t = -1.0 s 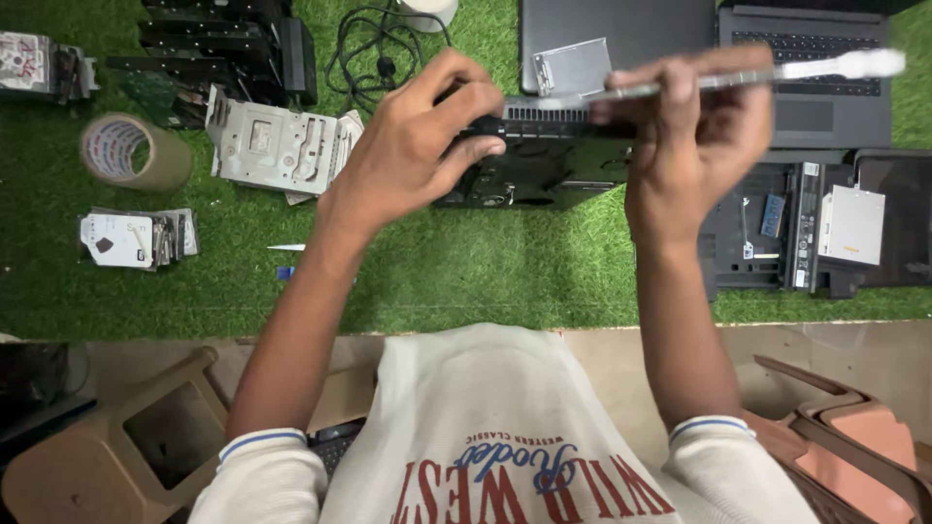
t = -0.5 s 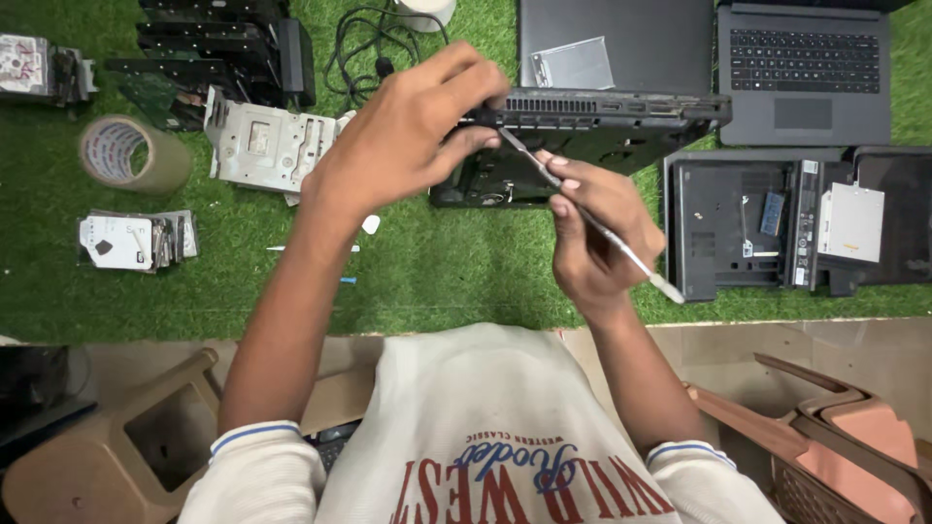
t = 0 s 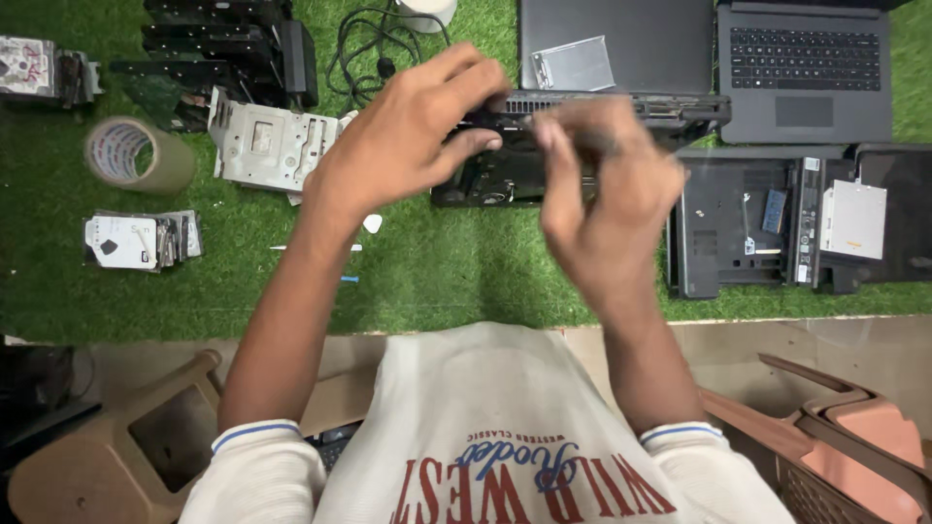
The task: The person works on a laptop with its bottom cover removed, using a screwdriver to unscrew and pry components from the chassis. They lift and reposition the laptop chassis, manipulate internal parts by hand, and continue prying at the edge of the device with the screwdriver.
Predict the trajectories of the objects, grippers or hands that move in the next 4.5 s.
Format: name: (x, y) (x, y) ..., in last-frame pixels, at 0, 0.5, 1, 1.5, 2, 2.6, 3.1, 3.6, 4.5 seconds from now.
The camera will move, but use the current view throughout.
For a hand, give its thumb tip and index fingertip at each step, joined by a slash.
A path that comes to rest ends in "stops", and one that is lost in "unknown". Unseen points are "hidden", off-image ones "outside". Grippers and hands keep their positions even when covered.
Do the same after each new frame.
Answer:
black laptop chassis without bottom cover: (582, 134) (584, 147) (582, 132) (584, 134) (585, 134) (590, 134) (612, 125) (617, 134) (571, 156)
flat metal pry tool: (612, 146) (720, 76) (610, 210) (540, 232) (528, 232) (495, 216) (440, 41) (546, 47) (646, 160)
left hand: (495, 145)/(495, 95) (505, 154)/(476, 94) (502, 134)/(471, 96) (496, 133)/(472, 93) (495, 134)/(473, 92) (491, 129)/(477, 96) (489, 126)/(468, 72) (488, 134)/(470, 92) (504, 170)/(475, 124)
right hand: (553, 123)/(557, 127) (678, 70)/(673, 60) (583, 192)/(590, 177) (520, 195)/(512, 194) (510, 197)/(500, 192) (488, 189)/(472, 158) (440, 58)/(455, 48) (495, 55)/(503, 77) (649, 152)/(621, 150)

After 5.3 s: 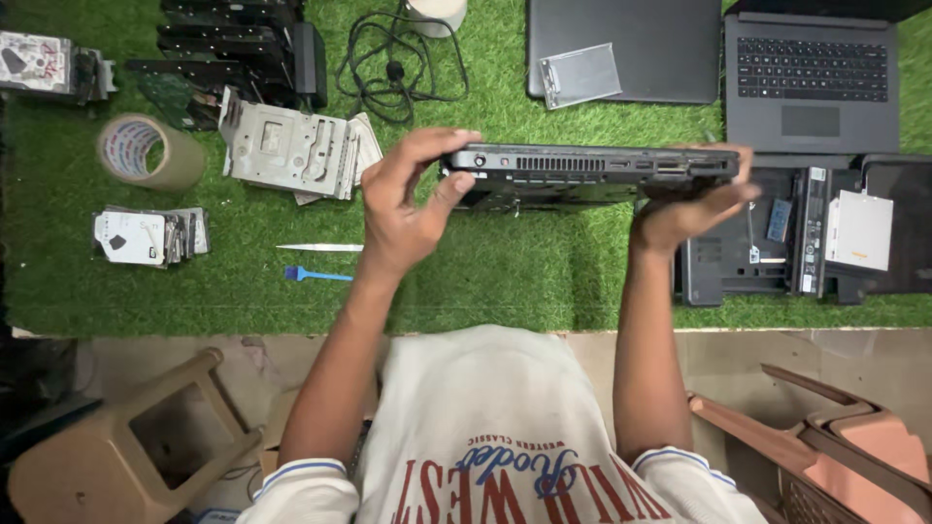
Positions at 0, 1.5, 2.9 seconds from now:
black laptop chassis without bottom cover: (585, 173) (508, 220) (527, 236)
flat metal pry tool: hidden (656, 286) (693, 258)
left hand: (471, 176)/(460, 136) (411, 267)/(414, 258) (373, 248)/(415, 257)
right hand: (752, 197)/(701, 159) (682, 277)/(662, 256) (657, 270)/(680, 247)

